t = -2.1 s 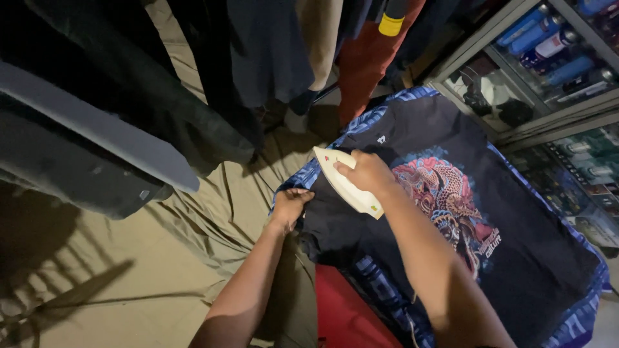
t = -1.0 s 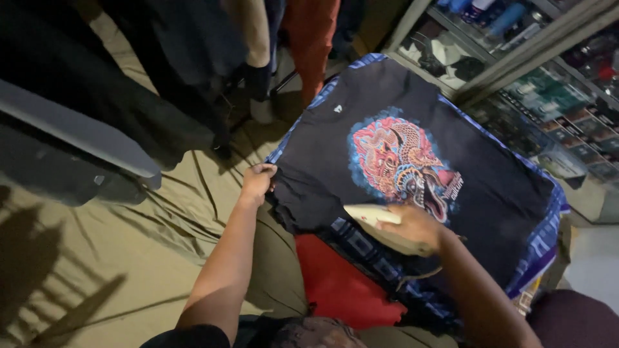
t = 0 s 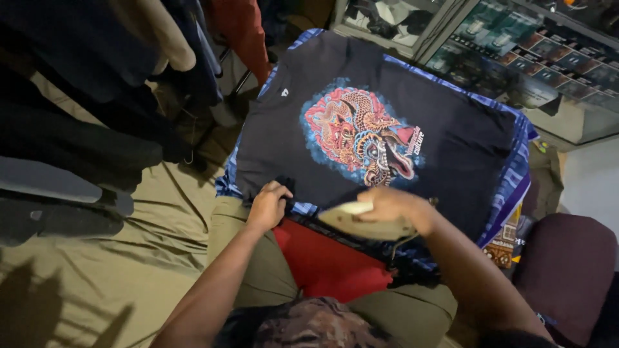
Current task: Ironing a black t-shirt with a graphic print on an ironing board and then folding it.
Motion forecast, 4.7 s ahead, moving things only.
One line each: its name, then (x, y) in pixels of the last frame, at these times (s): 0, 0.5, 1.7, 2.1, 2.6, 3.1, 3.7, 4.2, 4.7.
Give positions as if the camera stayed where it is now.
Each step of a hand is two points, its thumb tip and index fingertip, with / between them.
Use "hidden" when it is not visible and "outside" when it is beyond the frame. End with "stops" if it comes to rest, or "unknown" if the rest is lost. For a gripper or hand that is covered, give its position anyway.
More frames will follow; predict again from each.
cream electric iron: (369, 221) (334, 153) (263, 115) (287, 97) (298, 96) (297, 101) (294, 130) (379, 146) (481, 183)
left hand: (282, 201)/(289, 198) (267, 139)/(256, 123) (258, 149)/(241, 131) (257, 149)/(240, 130) (255, 149)/(238, 129) (255, 149)/(238, 128) (258, 152)/(240, 131) stops
right hand: (359, 220)/(366, 212) (321, 139)/(335, 133) (246, 104)/(265, 101) (278, 76)/(299, 79) (283, 66)/(302, 74) (281, 73)/(298, 92) (278, 101)/(301, 101) (377, 116)/(397, 124) (494, 157)/(505, 170)

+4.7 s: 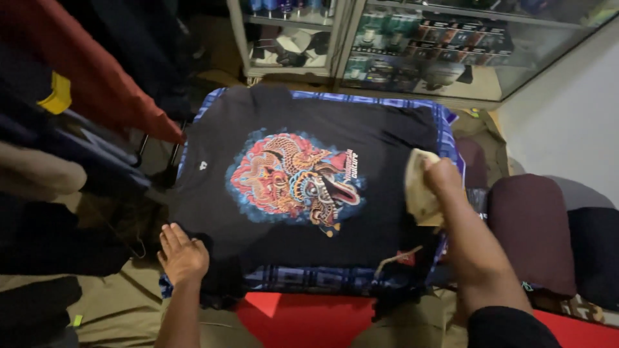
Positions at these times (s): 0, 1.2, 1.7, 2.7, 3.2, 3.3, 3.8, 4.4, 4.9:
cream electric iron: (424, 188) (432, 229) (385, 232) (393, 169) (436, 139) (405, 143) (414, 131) (400, 178) (513, 235)
left hand: (192, 241)/(172, 225) (244, 222)/(224, 212) (270, 223)/(247, 206) (276, 200)/(257, 177) (278, 197)/(258, 175) (277, 196)/(258, 175) (277, 196)/(258, 174) (275, 200)/(256, 179) (221, 248)/(201, 233)
right hand: (424, 161)/(439, 167) (428, 202)/(444, 208) (389, 220)/(403, 209) (388, 146)/(400, 152) (429, 122)/(445, 126) (403, 134)/(414, 132) (403, 110)/(420, 115) (406, 163)/(416, 164) (516, 217)/(526, 231)

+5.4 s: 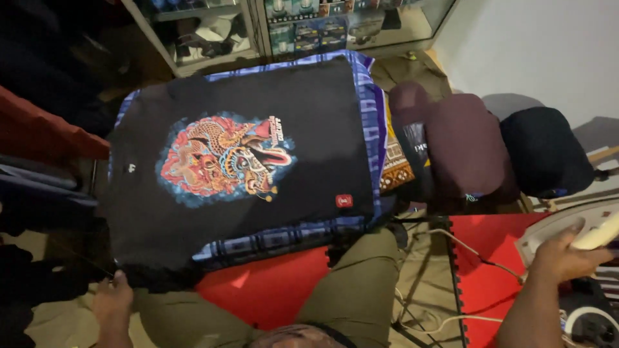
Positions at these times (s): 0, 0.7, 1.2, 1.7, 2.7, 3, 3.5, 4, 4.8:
cream electric iron: (575, 235) (542, 256) (505, 225) hidden hidden hidden hidden hidden hidden
black graphic t-shirt: (235, 159) (237, 153) (240, 159) (247, 167) (246, 110) (242, 114) (233, 119) (232, 119) (234, 114)
left hand: (119, 269)/(112, 280) (122, 259)/(108, 267) (105, 148)/(96, 152) (141, 111)/(133, 112) (180, 239)/(166, 223) (168, 223)/(167, 222) (189, 220)/(166, 210) (177, 236)/(167, 221) (176, 234)/(165, 227)
right hand: (582, 221)/(598, 242) (530, 252)/(541, 269) (403, 178)/(409, 182) (343, 90)/(359, 86) (291, 163)/(291, 151) (196, 234)/(197, 215) (191, 206)/(190, 207) (193, 202)/(185, 201) (205, 211)/(196, 208)

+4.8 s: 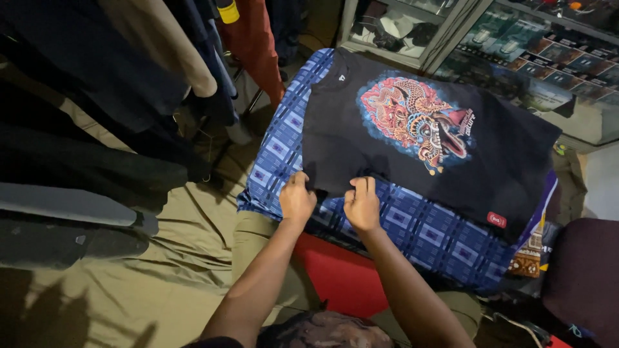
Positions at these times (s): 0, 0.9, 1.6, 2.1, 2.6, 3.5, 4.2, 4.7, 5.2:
left hand: (307, 192)/(305, 181) (308, 194)/(309, 185) (299, 197)/(304, 193) (309, 180)/(316, 174) (361, 191)/(359, 168) (299, 146)/(295, 145) (302, 191)/(304, 184) (296, 182)/(297, 176) (311, 194)/(306, 179)
right hand: (355, 192)/(352, 185) (350, 195)/(346, 190) (357, 207)/(354, 204) (359, 201)/(359, 197) (388, 166)/(389, 165) (310, 200)/(311, 182) (312, 189)/(313, 189) (322, 183)/(323, 180) (322, 183)/(323, 181)

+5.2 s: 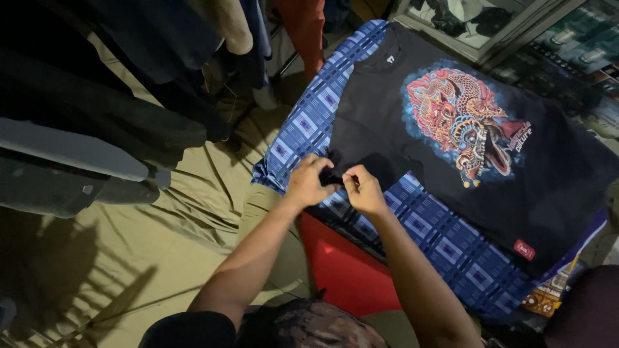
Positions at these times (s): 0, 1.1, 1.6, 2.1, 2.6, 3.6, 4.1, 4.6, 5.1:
left hand: (332, 187)/(330, 170) (328, 113)/(327, 110) (378, 69)/(365, 58) (373, 69)/(373, 50) (337, 137)/(331, 142) (319, 146)/(313, 148) (322, 166)/(313, 154) (359, 142)/(357, 124) (347, 165)/(332, 140)
right hand: (346, 177)/(347, 176) (421, 194)/(430, 180) (390, 165)/(388, 152) (353, 176)/(360, 153) (384, 159)/(390, 168) (372, 176)/(385, 176) (377, 182)/(388, 180) (367, 169)/(378, 154) (395, 250)/(414, 231)

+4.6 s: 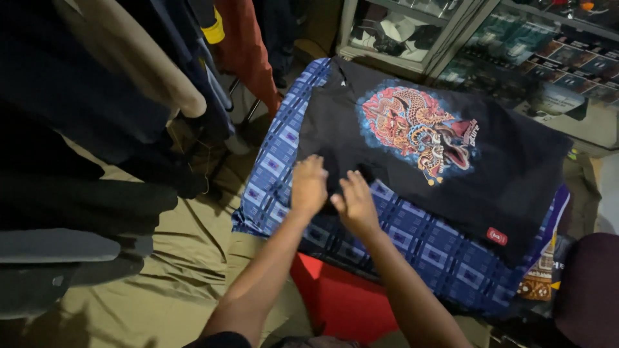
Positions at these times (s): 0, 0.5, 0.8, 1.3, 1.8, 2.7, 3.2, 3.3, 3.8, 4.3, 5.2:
cream electric iron: hidden outside outside outside outside (319, 168) (314, 168) (313, 169) (318, 173) (317, 183) (317, 196)
left hand: (323, 173)/(318, 157) (319, 196)/(300, 176) (318, 207)/(293, 191) (298, 207)/(293, 215) (293, 200)/(284, 202) (284, 205)/(280, 207) (280, 203)/(279, 206) (280, 202)/(279, 205) (283, 204)/(279, 208) (284, 206)/(281, 211) (278, 211)/(269, 206)
right hand: (337, 197)/(343, 181) (382, 270)/(396, 247) outside outside unknown

